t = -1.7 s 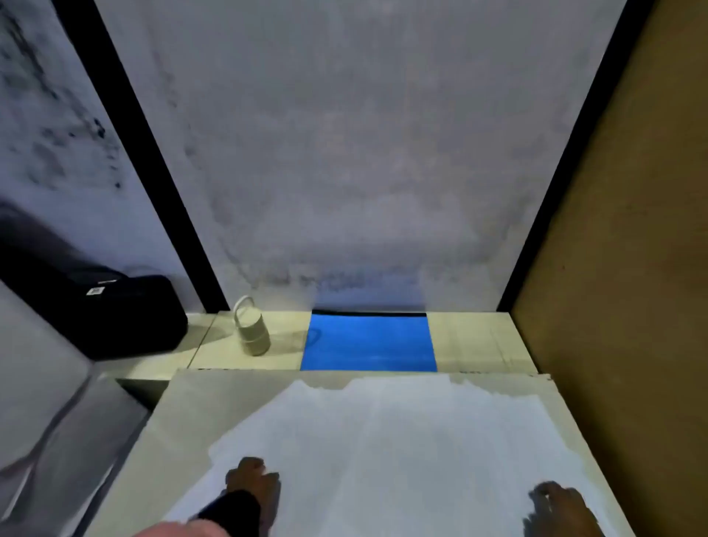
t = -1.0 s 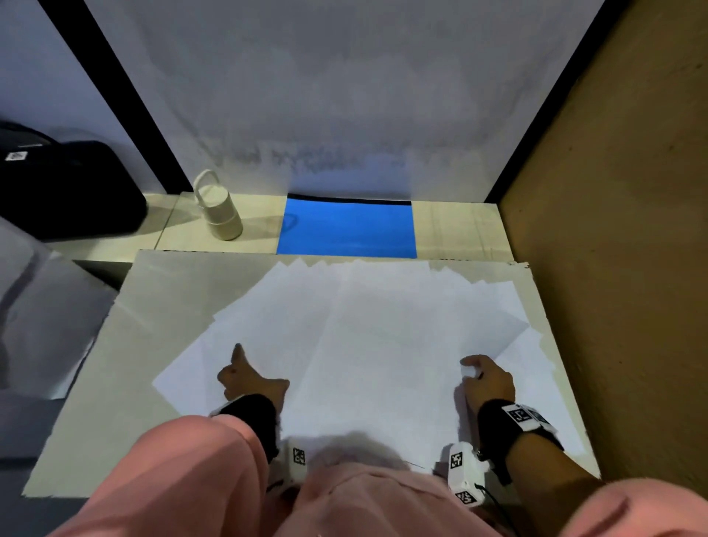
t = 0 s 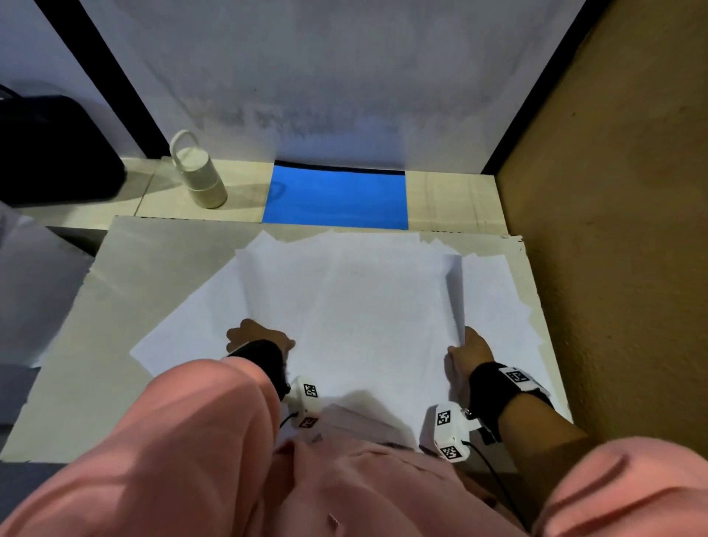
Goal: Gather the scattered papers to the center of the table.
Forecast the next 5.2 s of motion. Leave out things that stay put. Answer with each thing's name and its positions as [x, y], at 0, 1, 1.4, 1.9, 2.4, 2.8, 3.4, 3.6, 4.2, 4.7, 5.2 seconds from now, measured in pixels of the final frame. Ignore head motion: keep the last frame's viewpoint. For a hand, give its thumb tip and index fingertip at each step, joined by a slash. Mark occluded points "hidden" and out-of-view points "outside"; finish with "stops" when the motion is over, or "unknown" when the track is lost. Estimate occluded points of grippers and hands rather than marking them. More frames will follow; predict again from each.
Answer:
white paper sheets: [360, 327] [368, 321] [356, 326] [350, 327] [354, 326] [354, 326] [347, 325] [357, 325] [375, 321] [374, 327] [373, 327]
left hand: [291, 342]/[255, 334] [327, 345]/[298, 318] [267, 353]/[252, 347] [320, 343]/[287, 332] [295, 356]/[288, 349] [257, 350]/[245, 352] [280, 341]/[266, 307] [301, 336]/[280, 308] [306, 321]/[288, 295] [292, 343]/[280, 337] [297, 341]/[276, 336]
right hand: [454, 353]/[450, 343] [419, 324]/[444, 326] [438, 343]/[463, 334] [425, 381]/[419, 374] [430, 337]/[428, 343] [450, 325]/[455, 322] [437, 323]/[434, 325] [416, 304]/[416, 315] [428, 324]/[432, 315] [444, 324]/[444, 315] [445, 326]/[446, 317]

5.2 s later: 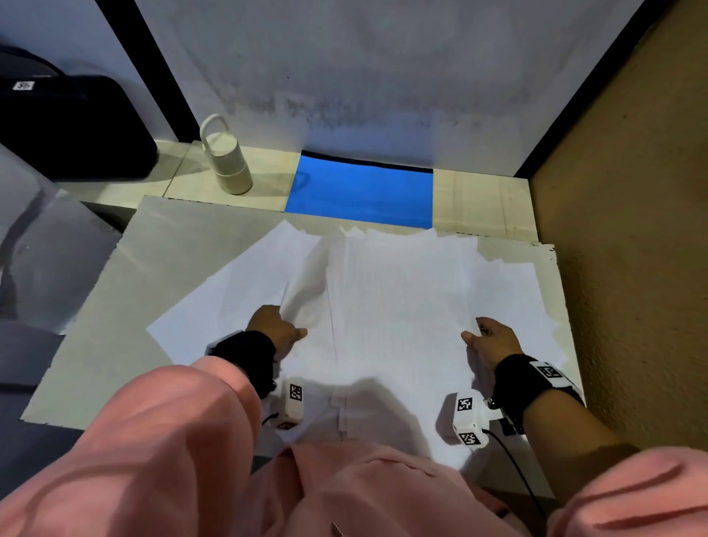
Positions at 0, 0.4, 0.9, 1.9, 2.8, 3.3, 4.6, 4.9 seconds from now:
left hand: [309, 333]/[289, 326] [319, 332]/[298, 326] [325, 347]/[295, 351] [377, 336]/[359, 334] [345, 329]/[337, 329] [324, 347]/[311, 334] [370, 336]/[353, 331] [312, 298]/[300, 286]
right hand: [462, 332]/[464, 323] [421, 350]/[438, 340] [438, 360]/[444, 351] [443, 350]/[453, 300] [431, 345]/[432, 331] [444, 349]/[464, 328] [435, 343]/[444, 343] [462, 349]/[465, 343]

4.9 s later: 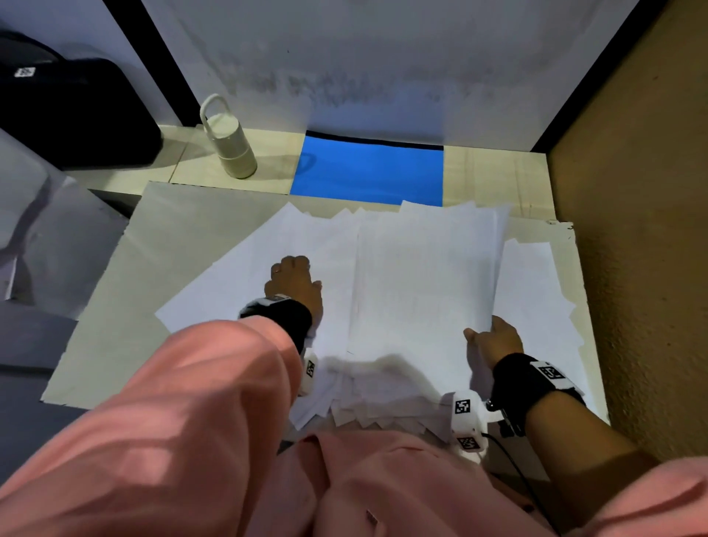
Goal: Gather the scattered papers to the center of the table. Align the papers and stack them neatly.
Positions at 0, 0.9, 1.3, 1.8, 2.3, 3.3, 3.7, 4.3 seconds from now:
white paper sheets: [404, 304] [400, 306] [389, 311] [386, 308] [393, 309] [390, 315] [397, 315] [400, 318]
left hand: [316, 281]/[305, 269] [321, 286]/[317, 288] [291, 302]/[280, 289] [303, 292]/[295, 273] [326, 350]/[307, 344] [365, 322]/[334, 289] [320, 319]/[297, 298] [327, 319]/[310, 307]
right hand: [472, 332]/[475, 326] [470, 325]/[474, 327] [473, 334]/[474, 336] [459, 321]/[456, 320] [487, 311]/[497, 317] [450, 333]/[463, 290] [510, 334]/[569, 329] [524, 328]/[543, 329]

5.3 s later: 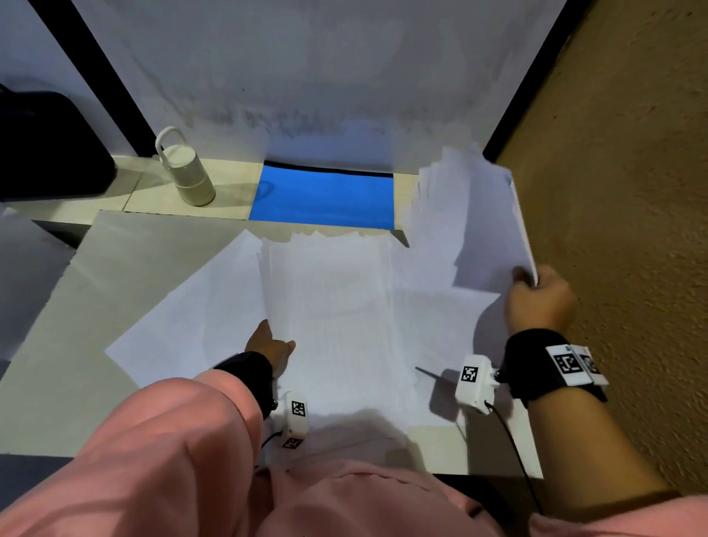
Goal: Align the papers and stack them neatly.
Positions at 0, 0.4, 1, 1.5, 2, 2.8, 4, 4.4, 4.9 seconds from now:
white paper sheets: [371, 327] [366, 314] [339, 326] [332, 327] [325, 331] [350, 327] [337, 331] [342, 332] [342, 335]
left hand: [291, 342]/[275, 328] [289, 341]/[270, 309] [305, 326]/[286, 334] [286, 332]/[263, 326] [247, 349]/[233, 334] [270, 350]/[254, 333] [282, 318]/[276, 329] [276, 329]/[272, 337] [296, 350]/[281, 344]
right hand: [523, 272]/[518, 275] [575, 180]/[571, 177] [388, 299]/[389, 294] [396, 358]/[384, 346] [421, 321]/[458, 322] [486, 296]/[481, 295] [411, 339]/[417, 335] [419, 336]/[439, 335] [417, 329]/[430, 318]

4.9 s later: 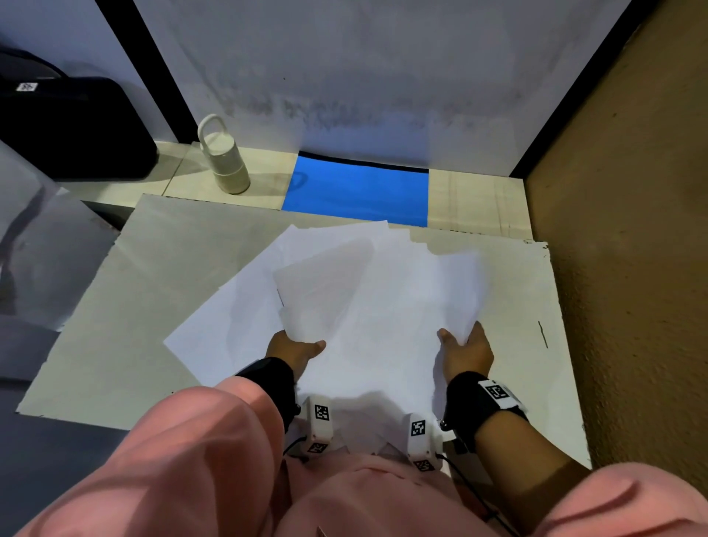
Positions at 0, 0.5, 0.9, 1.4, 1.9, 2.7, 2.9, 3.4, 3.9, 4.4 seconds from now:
white paper sheets: [371, 332] [384, 329] [384, 327] [383, 313] [382, 297] [353, 333] [352, 329] [370, 323] [381, 325] [352, 304]
left hand: [324, 343]/[309, 336] [300, 315]/[306, 315] [298, 313]/[296, 321] [297, 303]/[293, 313] [303, 303]/[302, 315] [313, 322]/[280, 312] [320, 334]/[297, 328] [309, 328]/[301, 312] [337, 328]/[323, 302] [306, 323]/[288, 301]
right hand: [449, 332]/[463, 322] [486, 332]/[488, 323] [491, 331]/[495, 320] [502, 252]/[496, 236] [472, 202]/[459, 189] [418, 321]/[426, 315] [412, 337]/[418, 326] [452, 330]/[447, 333] [447, 322]/[440, 325] [455, 320]/[464, 320]

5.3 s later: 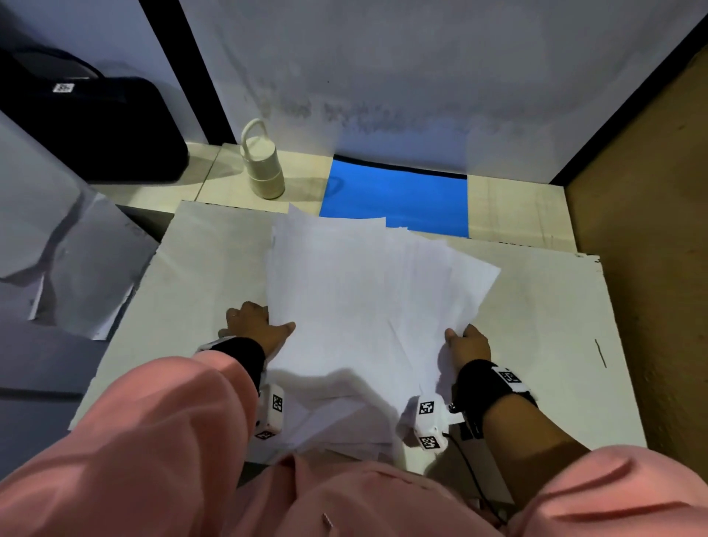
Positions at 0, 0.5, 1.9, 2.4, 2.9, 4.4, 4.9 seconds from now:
white paper sheets: [360, 327] [386, 326] [442, 345] [461, 333] [458, 336] [463, 324] [432, 320]
left hand: [292, 323]/[266, 314] [322, 317]/[313, 306] [400, 329]/[377, 320] [360, 326]/[319, 319] [390, 337]/[375, 335] [352, 313]/[346, 317] [375, 344]/[374, 351]
right hand: [449, 332]/[449, 334] [459, 325]/[460, 333] [491, 329]/[489, 337] [508, 349]/[513, 350] [508, 342]/[514, 347] [522, 327]/[523, 326] [487, 323]/[482, 316]

